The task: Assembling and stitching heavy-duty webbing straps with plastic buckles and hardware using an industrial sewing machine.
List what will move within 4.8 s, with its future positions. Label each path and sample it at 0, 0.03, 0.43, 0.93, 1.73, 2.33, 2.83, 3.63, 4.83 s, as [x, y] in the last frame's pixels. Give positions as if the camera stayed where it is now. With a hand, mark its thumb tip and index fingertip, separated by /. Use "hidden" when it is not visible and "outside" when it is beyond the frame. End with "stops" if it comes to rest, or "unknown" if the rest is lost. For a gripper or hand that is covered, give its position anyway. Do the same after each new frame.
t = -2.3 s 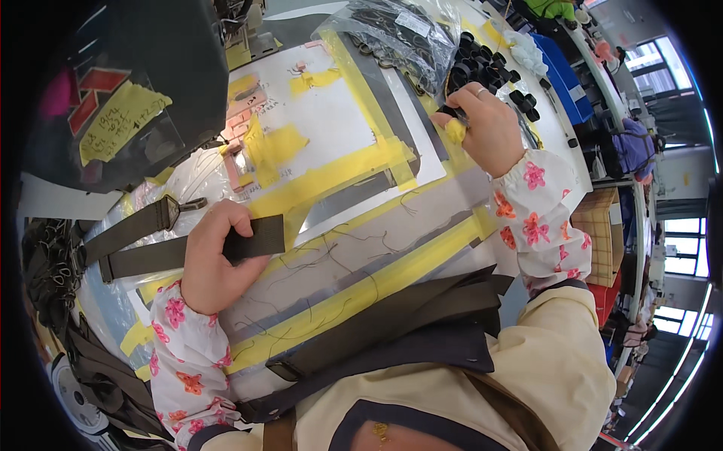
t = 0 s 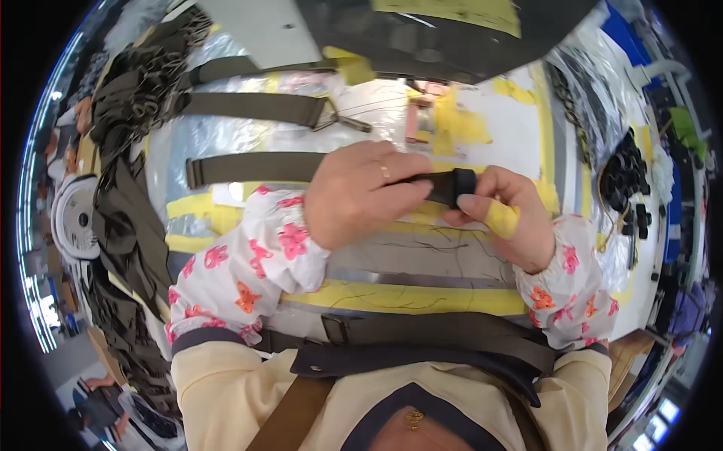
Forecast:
olive webbing strap with slider buckle: [316, 169] [311, 169] [314, 183] [312, 173] [337, 157] [315, 154] [302, 162] [313, 161] [304, 166]
black keeper loop: [463, 186] [461, 188] [442, 197] [330, 159] [206, 131] [215, 130] [203, 140] [238, 137] [236, 154]
metal snap hook: hidden hidden hidden hidden hidden [577, 112] [430, 155] [458, 188] hidden
left hand: [398, 197]/[414, 183] [403, 196]/[419, 184] [431, 231]/[434, 190] [196, 168]/[198, 143] [351, 136]/[354, 110] [418, 169]/[409, 164] [414, 161]/[407, 151] [429, 167]/[424, 143] [421, 159]/[413, 158]
right hand: [466, 206]/[476, 213] [467, 206]/[477, 213] [439, 220]/[440, 208] [439, 207]/[442, 188] [572, 120]/[573, 114] [567, 118]/[569, 106] [444, 191]/[444, 177] [451, 139]/[428, 170] [435, 152]/[436, 170]

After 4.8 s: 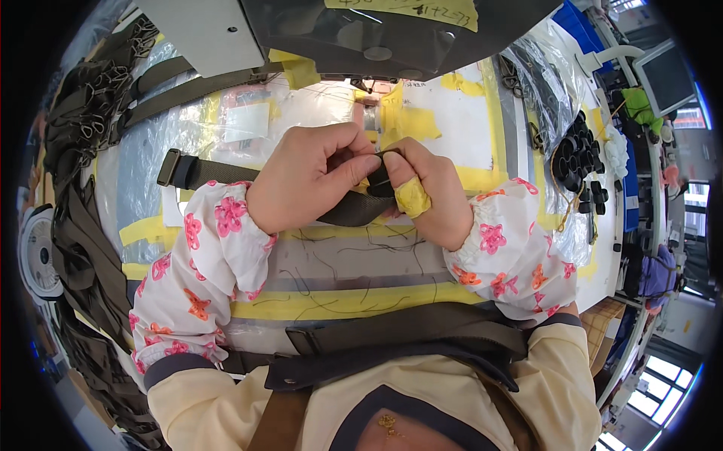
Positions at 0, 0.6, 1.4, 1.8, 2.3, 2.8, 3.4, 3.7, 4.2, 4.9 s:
olive webbing strap with slider buckle: [253, 178] [285, 142] [289, 104] [287, 107] [279, 96] [247, 114] [252, 114] [250, 110] [236, 95] [231, 101]
black keeper loop: [184, 171] [176, 172] [201, 153] [197, 146] [192, 137] [184, 132] [178, 123] [184, 116] [189, 101] [174, 103]
metal snap hook: hidden [426, 178] [412, 123] [403, 118] [400, 117] [396, 116] [387, 104] hidden hidden hidden
left hand: [371, 161]/[363, 160] [404, 236]/[421, 222] [339, 142]/[365, 122] [346, 148]/[362, 125] [343, 145]/[355, 130] [336, 135]/[359, 119] [333, 132]/[352, 116] [332, 126]/[351, 113] [319, 110]/[342, 97] [321, 108]/[345, 98]
right hand: [385, 153]/[387, 170] [410, 101]/[389, 125] [383, 133]/[395, 96] [392, 127]/[384, 98] [395, 142]/[379, 117] [400, 145]/[381, 118] [400, 141]/[381, 123] [406, 140]/[386, 122] [389, 130]/[383, 123] [405, 135]/[382, 101]

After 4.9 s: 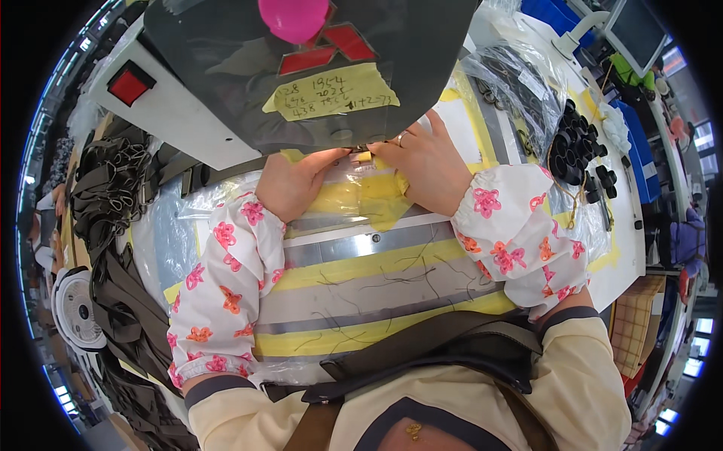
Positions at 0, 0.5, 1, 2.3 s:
olive webbing strap with slider buckle: [246, 168] [255, 179] [256, 170] [271, 162]
black keeper loop: [198, 177] [197, 196] [198, 187] hidden
left hand: [327, 161]/[346, 149] [337, 190]/[342, 183] [339, 177]/[346, 175] [177, 187]/[178, 161]
right hand: [405, 172]/[378, 145] [411, 192]/[377, 170] [409, 182]/[381, 162] [383, 178]/[364, 167]

